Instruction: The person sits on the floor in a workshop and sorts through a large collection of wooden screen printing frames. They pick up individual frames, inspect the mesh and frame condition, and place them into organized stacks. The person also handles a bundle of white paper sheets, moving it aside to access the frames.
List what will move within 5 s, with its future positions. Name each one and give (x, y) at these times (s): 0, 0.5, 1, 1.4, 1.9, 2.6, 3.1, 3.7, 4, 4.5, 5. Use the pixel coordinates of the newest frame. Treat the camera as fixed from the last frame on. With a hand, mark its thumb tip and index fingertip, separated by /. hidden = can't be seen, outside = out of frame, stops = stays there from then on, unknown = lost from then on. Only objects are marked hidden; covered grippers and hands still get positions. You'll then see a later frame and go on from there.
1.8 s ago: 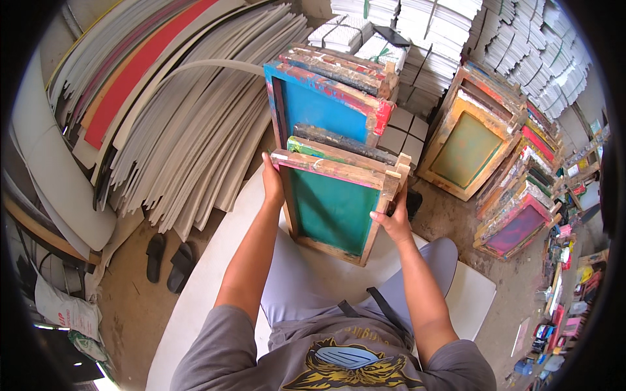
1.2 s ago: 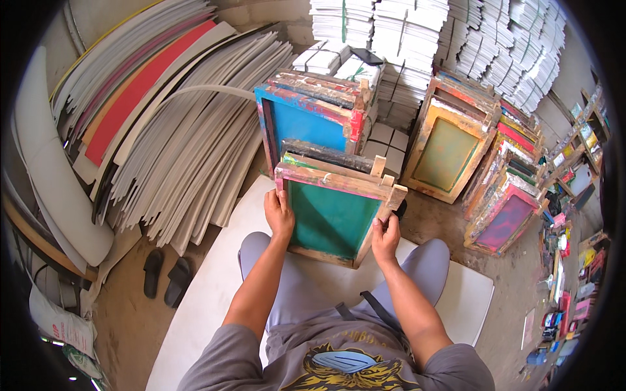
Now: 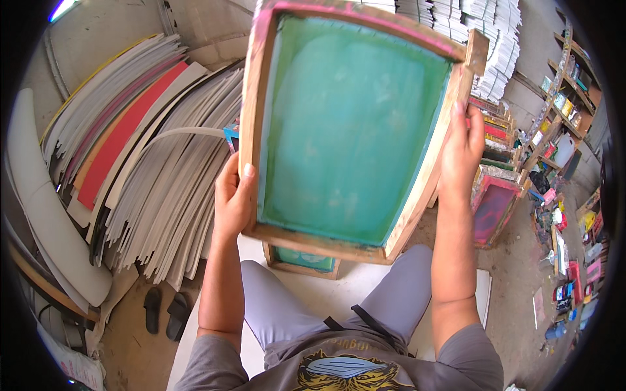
green screen frame with pink edge: (350, 132) (355, 107) (349, 108) (348, 106) (345, 111) (263, 207) (307, 243) (311, 246) (311, 250) (251, 252) (233, 262)
patterned green screen frame: (303, 256) (303, 256) (303, 256) (303, 256) (303, 256) (303, 256) (303, 256) (303, 256) (274, 194) (239, 191) (241, 225)
dark gray screen frame: (300, 182) (300, 182) (300, 182) (300, 182) (300, 182) (300, 182) (300, 182) (300, 182) (301, 189) (252, 196) (245, 214)
left hand: (250, 163)/(254, 149) (251, 155)/(247, 145) (260, 78)/(240, 65) (255, 68)/(239, 55) (224, 105)/(218, 86) (211, 219)/(224, 219) (266, 243)/(263, 239) (247, 225)/(261, 221) (256, 225)/(266, 222) (193, 216)/(214, 214) (196, 214)/(206, 206)
right hand: (457, 106)/(451, 105) (473, 89)/(463, 87) (450, 147)/(442, 141) (442, 160)/(435, 155) (432, 178)/(436, 166) (320, 199)/(332, 178) (350, 247)/(358, 235) (376, 229)/(364, 224) (366, 236)/(351, 236) (304, 238)/(303, 232) (311, 209)/(332, 199)

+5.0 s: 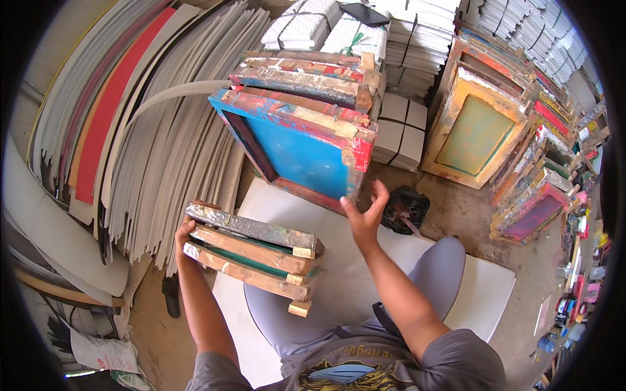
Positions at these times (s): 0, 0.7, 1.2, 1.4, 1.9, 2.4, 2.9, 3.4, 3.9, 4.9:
green screen frame with pink edge: (246, 275) (249, 275) (251, 264) (253, 263) (252, 265) (253, 268) (258, 256) (259, 243) (268, 210) (258, 209)
patterned green screen frame: (250, 253) (251, 255) (252, 246) (252, 245) (253, 246) (253, 247) (257, 234) (256, 220) (271, 182) (256, 177)
dark gray screen frame: (254, 229) (255, 230) (255, 220) (256, 219) (255, 221) (256, 223) (260, 210) (262, 196) (282, 160) (282, 167)
bright blue screen frame: (296, 154) (292, 152) (298, 156) (297, 151) (275, 158) (283, 160) (284, 145) stops
left hand: (192, 223)/(205, 201) (193, 225)/(205, 204) (194, 215)/(208, 198) (195, 215)/(209, 197) (196, 217)/(209, 199) (195, 219)/(209, 201) (200, 206)/(211, 192) (199, 187)/(214, 187) (210, 134)/(231, 141) (452, 137)/(438, 128)
right hand: (344, 201)/(372, 184) (351, 188)/(366, 173) (343, 203)/(371, 182) (344, 186)/(362, 175) (315, 194)/(333, 184) (325, 182)/(342, 175) (326, 237)/(352, 198) (310, 273)/(325, 221) (311, 240)/(339, 198) (473, 154)/(492, 148)

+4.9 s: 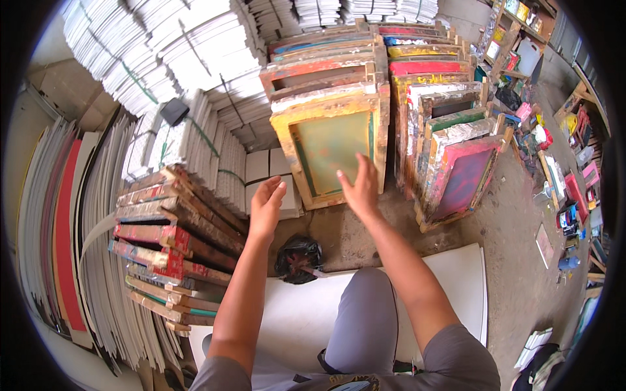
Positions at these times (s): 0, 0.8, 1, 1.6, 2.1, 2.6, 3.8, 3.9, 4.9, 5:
yellow-orange screen frame: (333, 149) (333, 139) (324, 170) (234, 327) (156, 381) (151, 374) (166, 308) (198, 320) (227, 271) (228, 263)
left hand: (283, 184)/(277, 178) (249, 132)/(250, 123) (199, 148)/(210, 140) (97, 272)/(111, 247) (49, 288)/(63, 266) (40, 269)/(65, 260) (60, 281)/(73, 225) (62, 273)/(75, 219) (160, 312)/(136, 249) (162, 315)/(136, 250)
right hand: (340, 173)/(361, 153) (414, 149)/(417, 126) (443, 166)/(444, 140) (517, 254)/(515, 204) (573, 291)/(571, 196) unknown

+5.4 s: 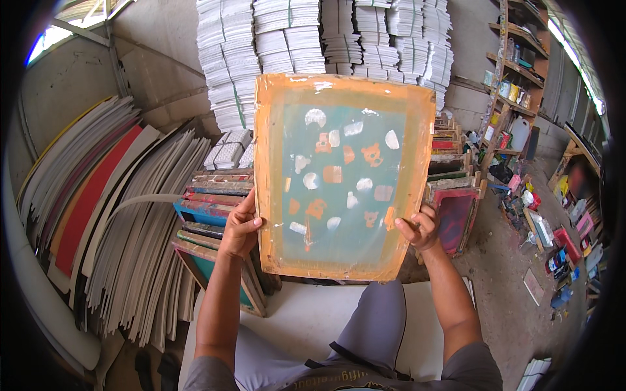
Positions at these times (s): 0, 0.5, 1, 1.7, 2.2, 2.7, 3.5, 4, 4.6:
yellow-orange screen frame: (342, 178) (336, 217) (349, 216) (344, 239) (225, 292) (219, 280) (209, 280) (205, 274) (205, 274)
left hand: (263, 221)/(261, 185) (259, 205)/(273, 188) (275, 215)/(277, 202) (226, 233)/(231, 226) (182, 292)/(182, 283) (189, 273)/(190, 270) (211, 278)/(195, 265) (314, 229)/(307, 219) (332, 181)/(324, 180)
right hand: (402, 213)/(396, 222) (411, 209)/(416, 201) (407, 226)/(410, 207) (412, 239)/(409, 225) (283, 316)/(284, 301) (252, 302)/(260, 288) (245, 303)/(261, 287) (328, 238)/(337, 229) (389, 187)/(396, 185)

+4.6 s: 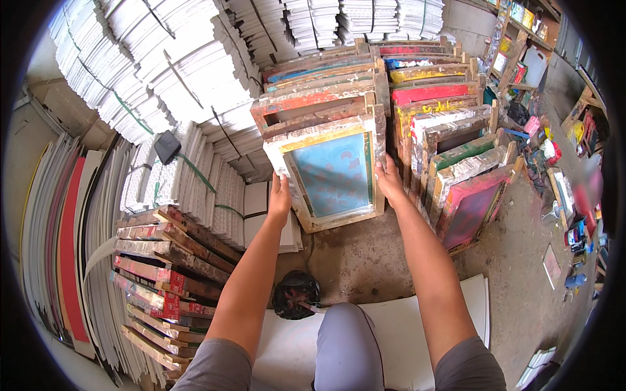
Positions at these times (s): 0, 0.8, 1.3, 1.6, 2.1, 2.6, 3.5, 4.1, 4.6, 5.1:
white frame with light blue mesh: (331, 176) (308, 229) (265, 307) (235, 359) outside (179, 366) (162, 378) (161, 372) (149, 364) (149, 364)
left hand: (283, 176)/(275, 171) (212, 207)/(204, 191) (169, 266)/(162, 244) (139, 304)/(136, 281) (113, 385)/(105, 373) (150, 353)/(145, 352) (190, 366)/(175, 360) (232, 350)/(219, 344) (285, 186)/(271, 180) (284, 160)/(281, 159)
right hand: (373, 164)/(385, 155) (414, 202)/(422, 178) (411, 243)/(425, 217) (414, 285)/(431, 251) outside (220, 376)/(218, 370) (214, 362)/(210, 342) (292, 312)/(300, 285) (363, 169)/(383, 152) (378, 149)/(388, 145)

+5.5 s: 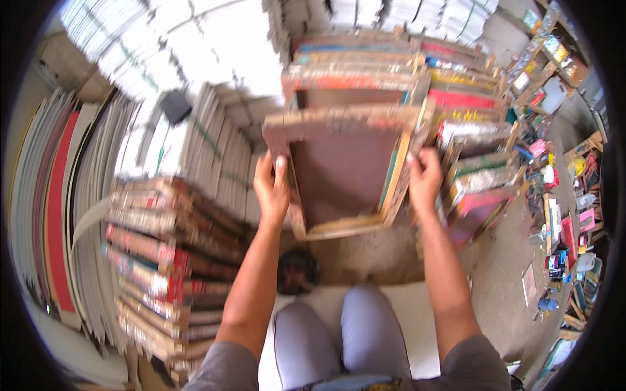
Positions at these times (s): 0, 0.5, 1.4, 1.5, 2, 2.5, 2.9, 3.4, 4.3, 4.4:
wooden frame with brown mesh: (344, 173) (257, 208) (406, 297) (406, 289) (422, 304) (435, 339) (441, 359) (415, 312) (274, 226) (271, 227)
green cloth with black strips: hidden hidden (385, 386) (393, 385) (388, 385) outside outside outside hidden hidden
left hand: (283, 157)/(277, 147) (170, 262)/(170, 234) (356, 318)/(351, 296) (359, 319)/(357, 297) (391, 340)/(391, 315) (406, 358)/(410, 322) (406, 361)/(413, 337) (318, 337)/(313, 293) (213, 243)/(209, 232) (216, 250)/(214, 238)
right hand: (410, 155)/(417, 156) (363, 257)/(370, 244) (375, 378)/(382, 365) (365, 382)/(375, 367) (358, 376)/(374, 369) (376, 390)/outside (431, 386)/(446, 380) (461, 309)/(467, 293) (327, 207)/(332, 187) (322, 203)/(327, 184)

